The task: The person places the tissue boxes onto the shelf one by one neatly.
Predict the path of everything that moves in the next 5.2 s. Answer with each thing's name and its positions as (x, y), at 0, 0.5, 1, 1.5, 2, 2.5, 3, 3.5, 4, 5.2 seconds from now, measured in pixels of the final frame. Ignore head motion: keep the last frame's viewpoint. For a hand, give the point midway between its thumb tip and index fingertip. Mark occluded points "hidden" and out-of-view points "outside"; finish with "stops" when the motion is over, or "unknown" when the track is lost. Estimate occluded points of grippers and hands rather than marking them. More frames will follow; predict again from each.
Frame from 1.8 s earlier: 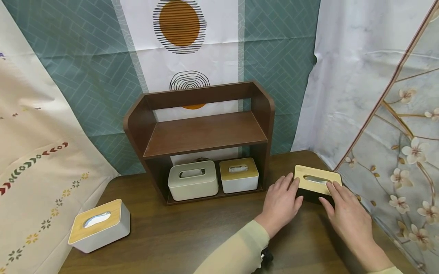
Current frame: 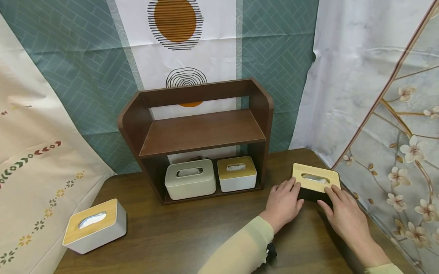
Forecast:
black tissue box with light wooden lid: (316, 182) (316, 182) (313, 186) (313, 186) (313, 186) (312, 188) (314, 187) (313, 186) (311, 185) (297, 181)
left hand: (300, 192) (298, 193) (297, 195) (297, 191) (296, 190) (296, 191) (297, 190) (296, 189) (293, 188) (277, 188)

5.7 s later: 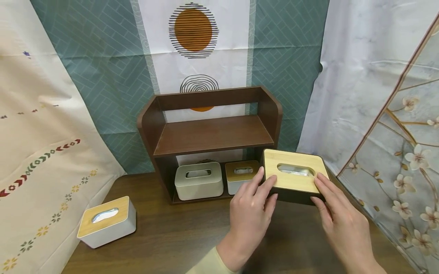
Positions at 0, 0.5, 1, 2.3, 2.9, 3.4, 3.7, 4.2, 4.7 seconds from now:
black tissue box with light wooden lid: (295, 176) (280, 168) (263, 159) (241, 130) (241, 126) stops
left hand: (274, 186) (258, 180) (243, 173) (223, 139) (223, 132) stops
right hand: (313, 189) (297, 180) (281, 169) (255, 134) (252, 127) (252, 127) (251, 128) (249, 131) (249, 133)

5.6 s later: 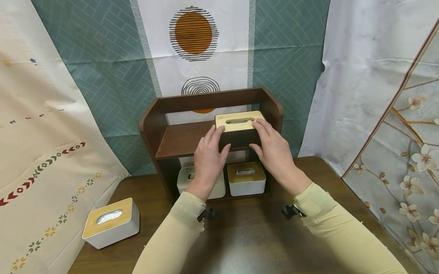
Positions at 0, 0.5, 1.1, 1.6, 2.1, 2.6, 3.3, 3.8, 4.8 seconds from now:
left hand: (225, 136) (225, 136) (223, 141) (213, 149) (199, 157) (183, 166) (151, 181) (130, 192) (91, 210)
right hand: (250, 134) (250, 135) (249, 142) (237, 153) (222, 166) (207, 178) (188, 191) (176, 199) (154, 213)

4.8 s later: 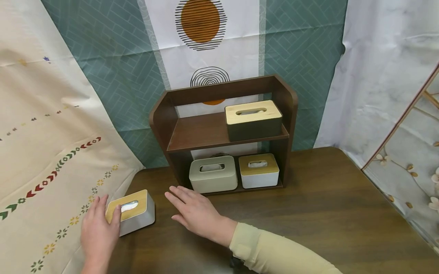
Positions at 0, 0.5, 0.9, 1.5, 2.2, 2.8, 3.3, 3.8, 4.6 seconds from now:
light gray tissue box with bamboo lid: (131, 212) (131, 212) (131, 212) (130, 212) (131, 213) (133, 213) (134, 214) (141, 216) (147, 217)
left hand: (109, 202) (99, 209) (100, 212) (104, 216) (107, 219) (110, 219) (113, 220) (122, 222) (130, 224)
right hand: (167, 206) (158, 214) (151, 216) (145, 221) (141, 223) (142, 222) (142, 222) (148, 221) (154, 219)

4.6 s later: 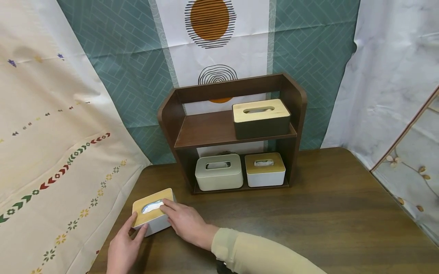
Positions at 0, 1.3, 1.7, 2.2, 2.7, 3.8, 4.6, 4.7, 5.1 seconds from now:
light gray tissue box with bamboo lid: (154, 212) (163, 209) (167, 207) (174, 202) (185, 195) (202, 167) (203, 141) (203, 139) (203, 131)
left hand: (137, 219) (148, 216) (152, 214) (159, 210) (168, 205) (184, 177) (184, 147) (184, 144) (186, 134)
right hand: (161, 214) (173, 212) (177, 209) (186, 206) (197, 201) (216, 176) (215, 145) (215, 141) (213, 132)

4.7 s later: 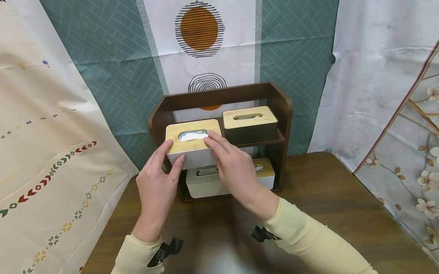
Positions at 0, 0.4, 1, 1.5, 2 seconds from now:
light gray tissue box with bamboo lid: (194, 144) (194, 136) (193, 131) stops
left hand: (175, 149) (177, 140) (176, 132) stops
right hand: (206, 146) (204, 137) (201, 129) stops

